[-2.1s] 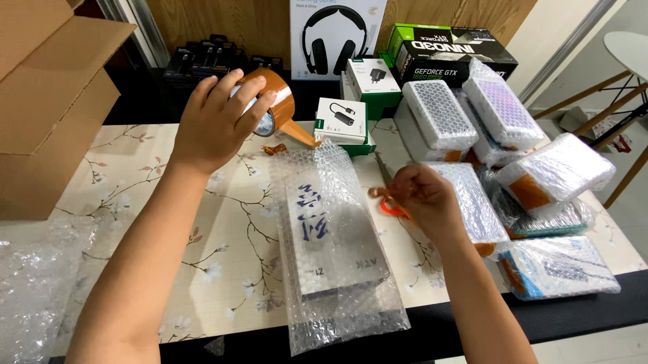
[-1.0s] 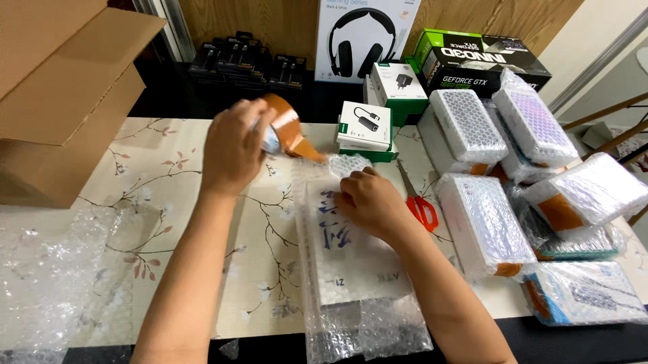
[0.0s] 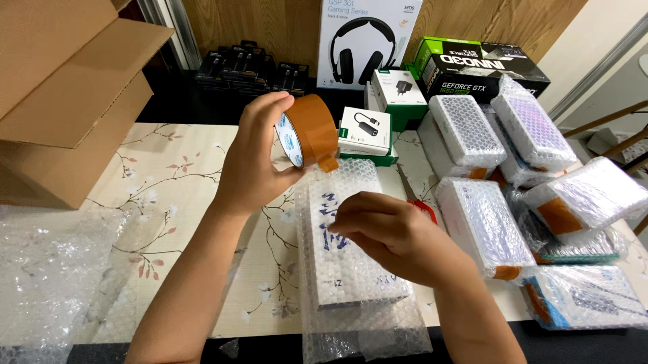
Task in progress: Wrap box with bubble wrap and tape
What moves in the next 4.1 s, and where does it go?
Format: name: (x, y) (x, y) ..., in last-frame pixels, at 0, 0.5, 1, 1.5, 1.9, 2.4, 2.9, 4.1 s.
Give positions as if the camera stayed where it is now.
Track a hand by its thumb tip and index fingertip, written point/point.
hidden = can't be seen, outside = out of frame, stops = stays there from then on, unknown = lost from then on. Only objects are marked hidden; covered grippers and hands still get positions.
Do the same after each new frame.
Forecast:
brown packing tape roll: (306, 131) (311, 144) (264, 115) (243, 110) (242, 112) (241, 112) (242, 113) (252, 120)
crumpled brown tape wad: (297, 156) (297, 156) (297, 156) (297, 156) (297, 156) (297, 156) (303, 163) (313, 143)
left hand: (305, 161)/(295, 98) (317, 184)/(298, 108) (283, 155)/(243, 84) (262, 147)/(218, 78) (261, 148)/(217, 79) (260, 148)/(216, 80) (259, 148)/(216, 81) (264, 155)/(230, 87)
right hand: (348, 225)/(334, 228) (427, 142)/(404, 126) (394, 146)/(387, 139) (304, 138)/(306, 134) (303, 142)/(309, 142) (309, 143)/(305, 142) (316, 165)/(312, 162) (311, 121)/(315, 134)

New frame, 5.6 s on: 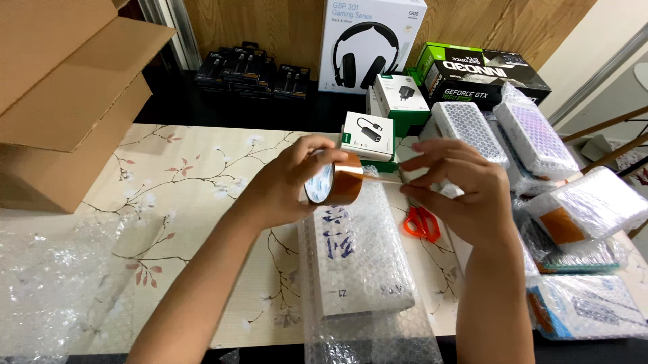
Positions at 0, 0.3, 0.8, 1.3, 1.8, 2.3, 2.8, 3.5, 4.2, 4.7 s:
brown packing tape roll: (334, 178) (347, 182) (363, 194) (344, 182) (348, 134) (346, 144) (350, 137) (355, 157) stops
left hand: (322, 203)/(347, 151) (321, 205)/(355, 168) (369, 231)/(367, 156) (352, 206)/(349, 178) (331, 163)/(347, 118) (349, 175)/(344, 115) (332, 140)/(353, 130) (352, 156)/(360, 175) (358, 179)/(363, 165) (357, 177)/(357, 160)
right hand: (400, 189)/(410, 190) (410, 212)/(420, 212) (437, 243)/(438, 242) (460, 267)/(452, 263) (410, 227)/(415, 222) (403, 213)/(416, 217) (388, 252)/(392, 250) (380, 320)/(378, 313) (366, 330)/(367, 321) (351, 322)/(367, 317)

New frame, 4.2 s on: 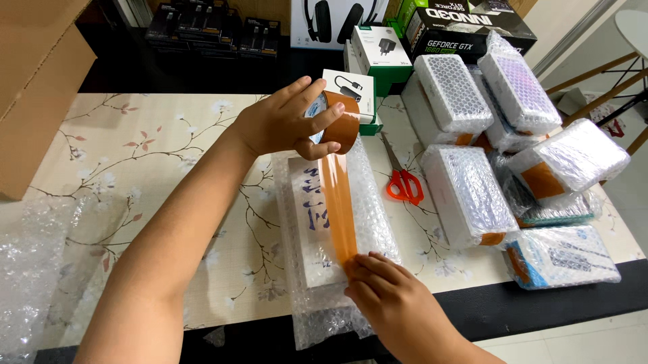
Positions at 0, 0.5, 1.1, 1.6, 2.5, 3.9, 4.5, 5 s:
brown packing tape roll: (334, 122) (330, 121) (328, 117) (334, 116) (348, 120) (336, 107) (319, 115) (347, 98)
left hand: (335, 142)/(338, 126) (333, 140)/(331, 120) (304, 104)/(336, 129) (305, 103)/(344, 122) (343, 174)/(321, 174) (311, 151)/(310, 146) (369, 302)/(377, 234) (374, 312)/(386, 237)
right hand: (348, 297)/(349, 288) (332, 291)/(348, 285) (345, 257)/(324, 241) (355, 128)/(358, 124) (364, 137)/(356, 112) (341, 110)/(336, 106) (326, 119)/(320, 119) (361, 112)/(354, 100)

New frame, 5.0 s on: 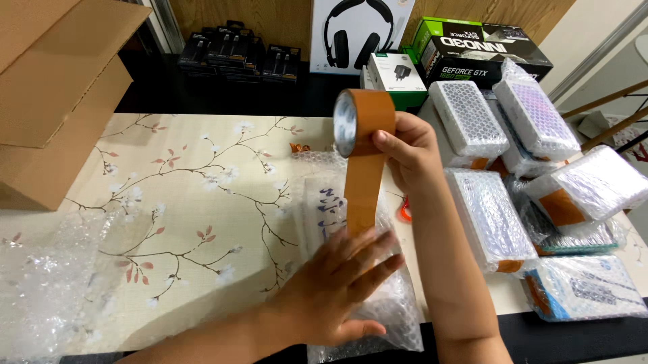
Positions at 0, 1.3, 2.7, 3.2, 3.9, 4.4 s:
brown packing tape roll: (363, 123) (367, 161) (405, 143) (397, 146) (389, 145) (396, 147)
white ATK box in bubble wrap: (352, 246) (334, 252) (342, 252) (345, 248) stops
left hand: (387, 334)/(400, 259) (277, 321)/(316, 233) (360, 276)/(339, 209) (354, 281)/(352, 219) (349, 279)/(349, 219) (348, 277)/(354, 226)
right hand: (377, 136)/(370, 125) (365, 179)/(372, 164) (398, 158)/(403, 141) (384, 171)/(381, 146) (378, 159)/(371, 131) (378, 167)/(368, 152)

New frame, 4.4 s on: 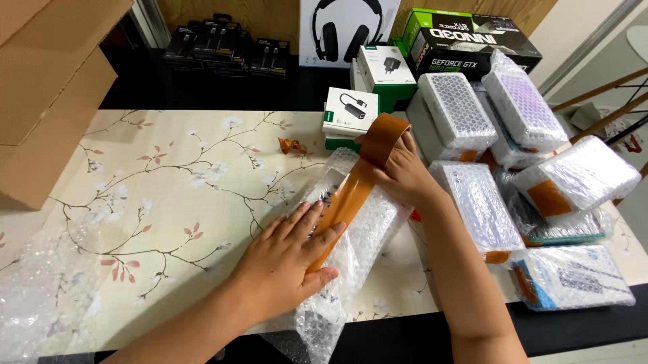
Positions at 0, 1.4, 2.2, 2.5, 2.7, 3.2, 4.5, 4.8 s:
brown packing tape roll: (384, 141) (393, 133) (386, 126) (385, 125) (384, 126) (386, 125) (336, 95) (251, 149)
red-handled scissors: (415, 214) hidden (402, 189) (402, 189) (415, 187) (460, 200) (442, 185) (421, 186)
left hand: (335, 271)/(341, 220) (368, 153)/(349, 148) (378, 138)/(382, 124) (375, 138)/(380, 124) (374, 138)/(379, 123) (375, 135)/(381, 119) (341, 103)/(331, 95) (255, 169)/(252, 162)
right hand: (366, 161)/(356, 146) (377, 164)/(394, 179) (402, 197)/(415, 199) (403, 199)/(416, 199) (415, 196)/(427, 192) (475, 227)/(474, 218) (448, 203)/(449, 194) (416, 196)/(431, 184)

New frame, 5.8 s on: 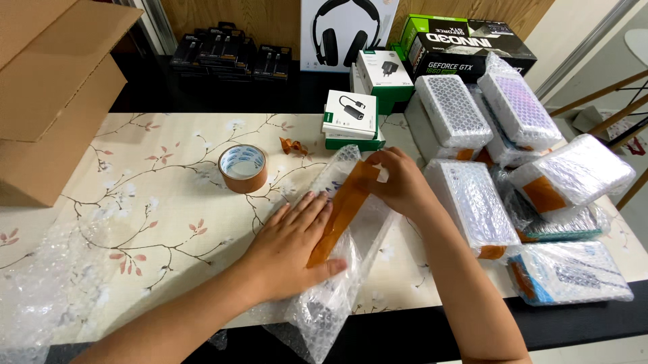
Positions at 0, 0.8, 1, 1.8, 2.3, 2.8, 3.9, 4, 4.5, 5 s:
white ATK box in bubble wrap: (332, 233) (331, 232) (331, 232) (332, 236) (328, 236) (327, 233) (336, 157) (341, 162) (335, 191) (341, 195)
left hand: (348, 265)/(329, 205) (359, 248)/(344, 202) (356, 263)/(344, 209) (348, 261)/(325, 203) (346, 261)/(328, 194) (271, 230)/(273, 216) (295, 211)/(260, 126) (297, 218)/(267, 124) (303, 240)/(277, 152) (295, 174)/(308, 157)
right hand: (361, 180)/(366, 165) (359, 175)/(364, 164) (362, 171)/(375, 161) (325, 210)/(327, 174) (341, 185)/(349, 154) (388, 244)/(384, 237) (349, 197)/(362, 128) (347, 209)/(350, 143) (352, 230)/(343, 164) (370, 186)/(407, 100)

